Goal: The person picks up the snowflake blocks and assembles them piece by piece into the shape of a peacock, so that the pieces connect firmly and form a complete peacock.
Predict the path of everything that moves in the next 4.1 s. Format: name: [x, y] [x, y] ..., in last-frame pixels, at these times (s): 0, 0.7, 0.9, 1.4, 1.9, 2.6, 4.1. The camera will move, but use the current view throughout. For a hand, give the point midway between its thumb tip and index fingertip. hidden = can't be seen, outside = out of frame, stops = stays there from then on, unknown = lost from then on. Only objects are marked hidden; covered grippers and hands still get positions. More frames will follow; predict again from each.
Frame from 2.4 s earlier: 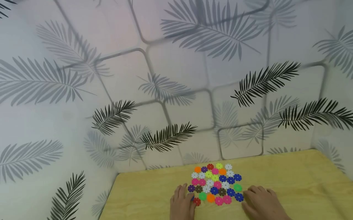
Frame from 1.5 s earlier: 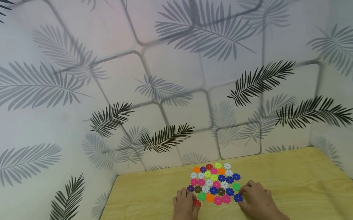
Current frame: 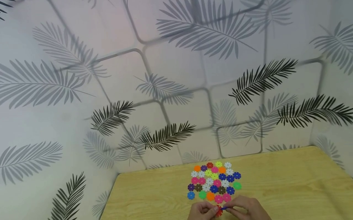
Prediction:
dark blue snowflake block: [225, 208] [219, 204] [216, 200] [213, 200] [213, 200] [215, 202] [211, 199]
pink snowflake block: [227, 197] [227, 197] [227, 197] [227, 204] [225, 204] [221, 206] [215, 201]
dark blue snowflake block: [231, 190] [231, 190] [231, 190] [231, 190] [231, 190] [231, 190] [235, 206]
right hand: [222, 201] [220, 193] [222, 191] [222, 198] [222, 196] [217, 202] [227, 200]

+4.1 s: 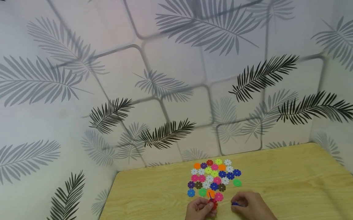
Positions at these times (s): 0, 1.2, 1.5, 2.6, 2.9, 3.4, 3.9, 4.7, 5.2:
dark blue snowflake block: [235, 204] [224, 206] [224, 207] [220, 201] [217, 199] [219, 199] stops
green snowflake block: [237, 183] [237, 183] [237, 183] [239, 185] [244, 191] [246, 195] [243, 201] [223, 205] [224, 207]
left hand: [211, 196] [215, 200] [216, 201] [213, 197] [212, 197] [212, 196] [212, 196] [214, 197] [215, 198]
right hand: [227, 197] [222, 201] [221, 202] [231, 186] [235, 187] [238, 189] [236, 195] [221, 201] [221, 203]

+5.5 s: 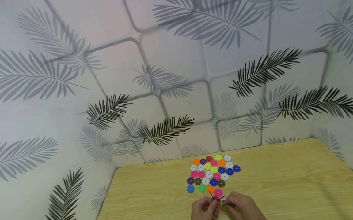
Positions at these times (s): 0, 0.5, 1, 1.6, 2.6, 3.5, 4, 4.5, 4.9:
red snowflake block: [217, 203] [217, 201] [223, 200] [227, 199] [226, 202] [220, 201] [220, 204] [223, 206] [224, 201]
dark blue snowflake block: [211, 195] [210, 195] [216, 195] [220, 195] [219, 197] [213, 196] [213, 198] [215, 201] [217, 194]
pink snowflake block: [216, 197] [216, 195] [221, 193] [224, 191] [224, 194] [218, 194] [218, 196] [221, 200] [222, 193]
dark blue snowflake block: [222, 197] [222, 195] [226, 192] [229, 192] [228, 194] [223, 193] [223, 195] [226, 197] [228, 193]
green snowflake block: [223, 204] [225, 200] [229, 198] [234, 197] [232, 199] [227, 199] [227, 201] [230, 202] [232, 199]
green snowflake block: [202, 188] [202, 188] [202, 188] [201, 188] [201, 190] [212, 203] [212, 205] [217, 207] [217, 201]
right hand: [221, 199] [221, 194] [224, 191] [228, 190] [227, 192] [222, 192] [221, 194] [225, 196] [225, 192]

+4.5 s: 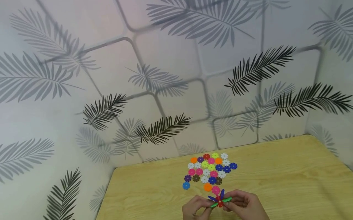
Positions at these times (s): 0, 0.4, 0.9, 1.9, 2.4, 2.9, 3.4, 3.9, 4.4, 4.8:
red snowflake block: [220, 204] [221, 198] [217, 201] [211, 198] stops
dark blue snowflake block: [212, 199] [214, 192] [210, 196] [204, 195] stops
pink snowflake block: [217, 197] [219, 190] [216, 196] [209, 193] [209, 193] [210, 193] stops
dark blue snowflake block: [222, 194] [225, 191] [220, 194] [214, 191] stops
green snowflake block: [227, 199] [228, 196] [224, 199] [217, 196] stops
green snowflake block: [214, 205] [214, 198] [210, 202] [204, 201] stops
pink snowflake block: [216, 190] [216, 190] [216, 190] [220, 191] [226, 193] stops
left hand: [211, 198] [212, 188] [215, 190] [211, 189] stops
right hand: [221, 193] [222, 190] [219, 191] [215, 187] [225, 187] [226, 188] [225, 189] [224, 191] [221, 179] [220, 185]

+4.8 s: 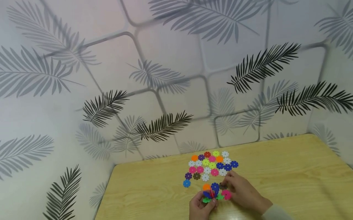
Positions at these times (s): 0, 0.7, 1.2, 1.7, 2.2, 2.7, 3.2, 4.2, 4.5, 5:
red snowflake block: [213, 197] [214, 198] [214, 199] [215, 201] [212, 198] [213, 198] [215, 200] [216, 203] [218, 204] [217, 201]
dark blue snowflake block: [207, 194] [208, 195] [208, 196] [209, 198] [206, 195] [207, 193] [210, 195] [211, 198] [212, 199] [212, 196]
pink snowflake block: [212, 193] [213, 193] [213, 195] [213, 197] [211, 192] [212, 191] [215, 193] [216, 197] stops
dark blue snowflake block: [216, 192] [217, 192] [218, 194] [218, 197] [216, 193] [217, 193] [220, 195] [221, 199] stops
green snowflake block: [220, 197] [221, 197] [222, 199] [222, 201] [219, 198] [220, 198] [222, 201] [224, 203] stops
pink snowflake block: [227, 194] [226, 194] [228, 198] [229, 199] [225, 196] [226, 197] [228, 200] [231, 203] stops
brown snowflake block: [223, 185] [225, 182] [223, 189] [222, 191] [220, 187] [221, 187] [225, 190] [227, 195] stops
left hand: [213, 189] [214, 191] [215, 192] [216, 194] [213, 190] [214, 191] [215, 192] [218, 195] [218, 196] [216, 194]
right hand: [221, 184] [223, 175] [219, 179] [218, 181] [216, 179] [220, 183] [217, 172] [213, 181] [212, 182] [214, 179]

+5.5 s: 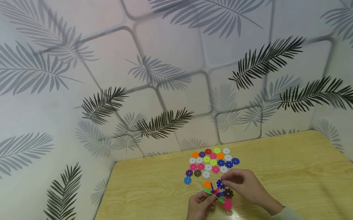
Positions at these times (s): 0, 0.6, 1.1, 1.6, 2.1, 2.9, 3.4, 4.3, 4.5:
dark blue snowflake block: [212, 187] [213, 186] [213, 186] [212, 186] [214, 186] [217, 187] [219, 190] stops
pink snowflake block: [217, 190] [218, 190] [218, 191] [217, 190] [218, 191] [220, 193] [223, 195] stops
dark blue snowflake block: [221, 194] [221, 196] [222, 196] [220, 196] [221, 197] [223, 199] [224, 202] stops
green snowflake block: [220, 199] [218, 201] [218, 201] [217, 201] [218, 201] [220, 203] [221, 206] stops
pink snowflake block: [227, 205] [224, 208] [224, 208] [223, 207] [223, 209] [225, 210] [225, 213] stops
brown snowflake block: [228, 193] [228, 197] [228, 198] [227, 198] [228, 199] [230, 201] [231, 205] stops
dark blue snowflake block: [221, 184] [223, 186] [223, 186] [222, 185] [224, 186] [227, 189] [229, 192] stops
orange snowflake block: [207, 185] [207, 185] [207, 185] [208, 183] [217, 186] [220, 179] [219, 181] stops
right hand: [219, 175] [221, 177] [221, 172] [210, 178] [213, 181] [217, 171] [216, 173] [215, 175] [215, 176]

